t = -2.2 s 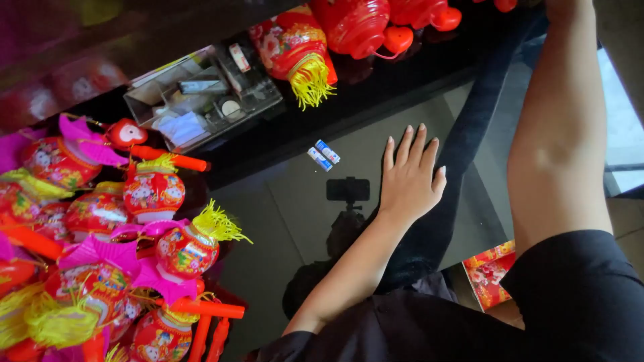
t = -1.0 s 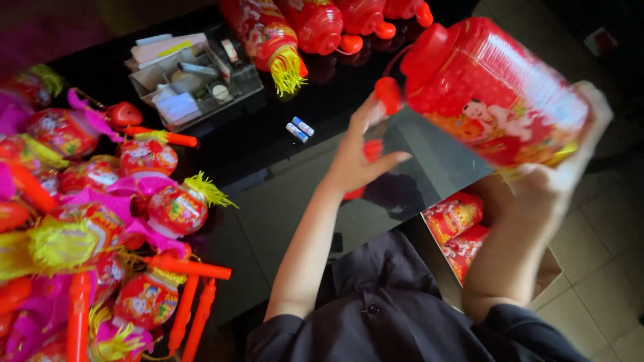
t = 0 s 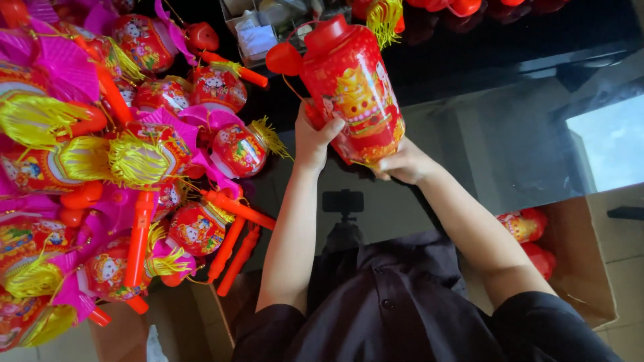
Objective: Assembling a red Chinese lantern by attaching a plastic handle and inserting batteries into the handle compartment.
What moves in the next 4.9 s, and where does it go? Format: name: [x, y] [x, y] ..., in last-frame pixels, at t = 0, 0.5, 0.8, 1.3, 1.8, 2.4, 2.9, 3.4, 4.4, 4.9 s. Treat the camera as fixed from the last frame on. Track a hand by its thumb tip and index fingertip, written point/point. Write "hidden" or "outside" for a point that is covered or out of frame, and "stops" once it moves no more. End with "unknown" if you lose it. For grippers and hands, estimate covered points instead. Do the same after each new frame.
red cylindrical lantern with yellow fringe: [352, 93] [356, 82] [331, 78] [328, 87] [337, 91] [325, 94] [327, 96] [323, 94] [322, 98] [344, 103]
red plastic handle tube: [324, 131] [329, 135] [315, 130] [304, 125] [304, 117] [292, 117] [294, 117] [288, 114] [285, 114] [307, 117]
left hand: [351, 122]/[325, 91] [357, 131]/[326, 107] [338, 115]/[311, 103] [319, 118]/[302, 100] [325, 121]/[308, 107] [311, 119]/[299, 102] [316, 120]/[301, 103] [303, 121]/[297, 97] [302, 121]/[295, 96] [322, 128]/[320, 96]
right hand: [373, 164]/[361, 141] [359, 159]/[361, 145] [360, 161]/[370, 184] [435, 129]/[424, 156] [380, 145]/[385, 146] [384, 191]/[362, 163] [375, 180]/[352, 176] [395, 158]/[388, 166] [372, 175]/[365, 184] [383, 177]/[364, 168]

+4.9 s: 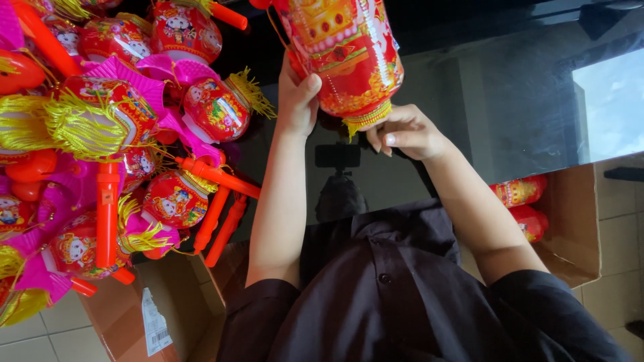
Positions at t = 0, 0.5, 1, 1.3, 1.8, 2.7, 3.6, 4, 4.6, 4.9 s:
red cylindrical lantern with yellow fringe: [342, 48] [333, 47] [313, 37] [317, 36] [321, 34] [357, 52] [330, 52] [354, 52] [344, 56] [346, 57]
red plastic handle tube: [297, 66] [288, 63] [270, 60] [286, 72] [298, 77] [309, 74] [274, 53] [303, 87] [284, 61] [290, 75]
left hand: [315, 81]/[312, 38] [306, 76]/[303, 36] [291, 66]/[282, 34] [315, 66]/[283, 53] [329, 68]/[288, 54] [325, 95]/[319, 49] [295, 62]/[288, 37] [309, 60]/[292, 54] [305, 62]/[294, 50] [300, 58]/[287, 51]
right hand: [385, 140]/[364, 129] [380, 128]/[364, 134] [390, 140]/[369, 155] [372, 133]/[354, 114] [355, 121]/[345, 111] [407, 38]/outside [413, 24]/outside [400, 40]/outside [396, 29]/[352, 13] [395, 31]/[354, 8]

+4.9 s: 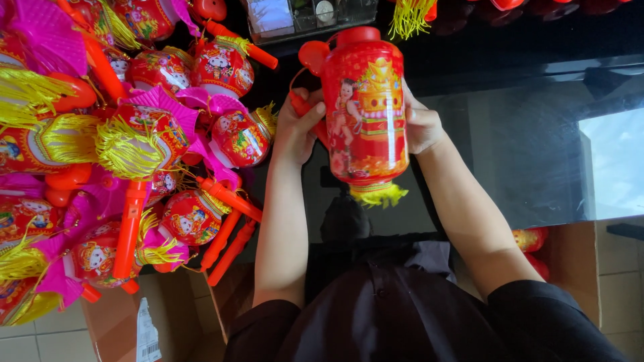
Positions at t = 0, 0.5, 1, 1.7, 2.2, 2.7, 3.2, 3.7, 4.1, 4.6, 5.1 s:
red cylindrical lantern with yellow fringe: [364, 109] [364, 114] [370, 114] [377, 114] [359, 103] [368, 102] [367, 91] [370, 96] [380, 102] [448, 180] [402, 189]
red plastic handle tube: [312, 119] [309, 108] [313, 125] [323, 131] [306, 119] [321, 136] [325, 141] [322, 156] [321, 134] [340, 144] hidden
left hand: [323, 105]/[311, 97] [323, 111]/[313, 93] [323, 96]/[307, 103] [334, 106]/[321, 93] [314, 111]/[307, 110] [328, 102]/[318, 109] [321, 95]/[318, 106] [334, 100]/[329, 82] [334, 114]/[330, 80] [355, 167]/[344, 113] [366, 178]/[342, 115]
right hand: [411, 93]/[376, 67] [402, 98]/[374, 61] [402, 104]/[378, 68] [402, 87]/[379, 64] [402, 98]/[367, 77] [398, 113]/[366, 86] [401, 100]/[372, 73] [395, 111]/[376, 63] [394, 120]/[358, 99] [372, 178]/[382, 110] [367, 168]/[394, 123]

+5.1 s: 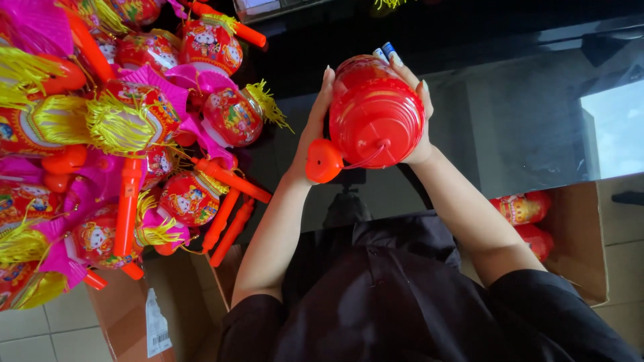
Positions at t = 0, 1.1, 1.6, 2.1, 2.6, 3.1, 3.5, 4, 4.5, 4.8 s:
red cylindrical lantern with yellow fringe: [374, 111] [384, 131] [341, 104] [295, 76] stops
red plastic handle tube: hidden [289, 96] [300, 162] [374, 119] [392, 86] [392, 98] [392, 87] stops
left hand: [358, 147]/[329, 83] [300, 137]/[291, 115] [287, 97]/[316, 87] [344, 73]/[346, 56] [378, 69]/[379, 56] [374, 76]/[379, 65] [363, 73]/[371, 62] [362, 75]/[368, 65] [358, 70]/[364, 66] [357, 69]/[364, 66]
right hand: [358, 137]/[381, 85] [404, 143]/[421, 112] [366, 106]/[359, 80] [418, 89]/[382, 105] [398, 100]/[400, 91] [400, 107]/[398, 122] [414, 90]/[411, 120] [423, 93]/[419, 109] [413, 102]/[425, 87] [413, 101]/[415, 101]

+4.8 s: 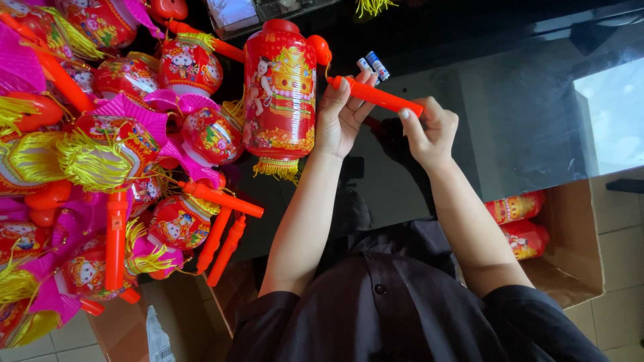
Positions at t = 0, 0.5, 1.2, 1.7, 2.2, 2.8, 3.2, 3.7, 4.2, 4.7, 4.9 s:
red plastic handle tube: [383, 99] [382, 101] [379, 106] [378, 110] [381, 109] [379, 109] [396, 90] [353, 99] [345, 101] [344, 99] [352, 96]
blue and white AA battery: [365, 67] [365, 67] [365, 67] [365, 67] [365, 67] [365, 67] [365, 67] [365, 67] [369, 64] [374, 59] [376, 57]
left hand: [344, 82]/[350, 78] [345, 82]/[351, 78] [343, 82]/[351, 77] [342, 80]/[353, 77] [343, 81]/[353, 79] [342, 80]/[351, 80] [339, 78]/[355, 80] [330, 81]/[351, 87] [326, 78]/[354, 110] [327, 77]/[354, 107] [339, 78]/[355, 97]
right hand: [402, 112]/[404, 110] [396, 114]/[401, 100] [383, 124]/[392, 102] [378, 128]/[394, 115] [390, 120]/[398, 123] [392, 123]/[399, 129] [396, 109]/[411, 107] [398, 93]/[398, 87] [360, 74]/[367, 65] [363, 69]/[357, 50] [383, 66]/[383, 41]

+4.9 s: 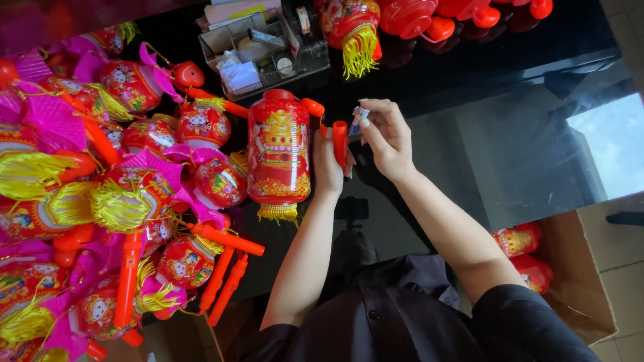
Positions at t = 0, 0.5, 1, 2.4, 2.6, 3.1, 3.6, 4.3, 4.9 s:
red plastic handle tube: [340, 145] [347, 147] [346, 149] [345, 146] [346, 147] [348, 147] [353, 148] [346, 144] [340, 136]
blue and white AA battery: [355, 127] [366, 107] [363, 109] [362, 118] [363, 119] [368, 117] [369, 120] [350, 123] [340, 111]
left hand: [328, 131]/[343, 146] [335, 132]/[344, 142] [335, 132]/[344, 142] [335, 132]/[344, 145] [336, 133]/[343, 147] [338, 134]/[346, 141] [343, 133]/[349, 142] [335, 132]/[344, 142] [328, 125]/[335, 126]
right hand: [363, 120]/[361, 102] [367, 120]/[370, 100] [371, 118]/[373, 97] [366, 110]/[363, 105] [361, 124]/[368, 112] [373, 116]/[370, 111] [381, 110]/[364, 109] [358, 129]/[347, 104] [334, 140]/[340, 125]

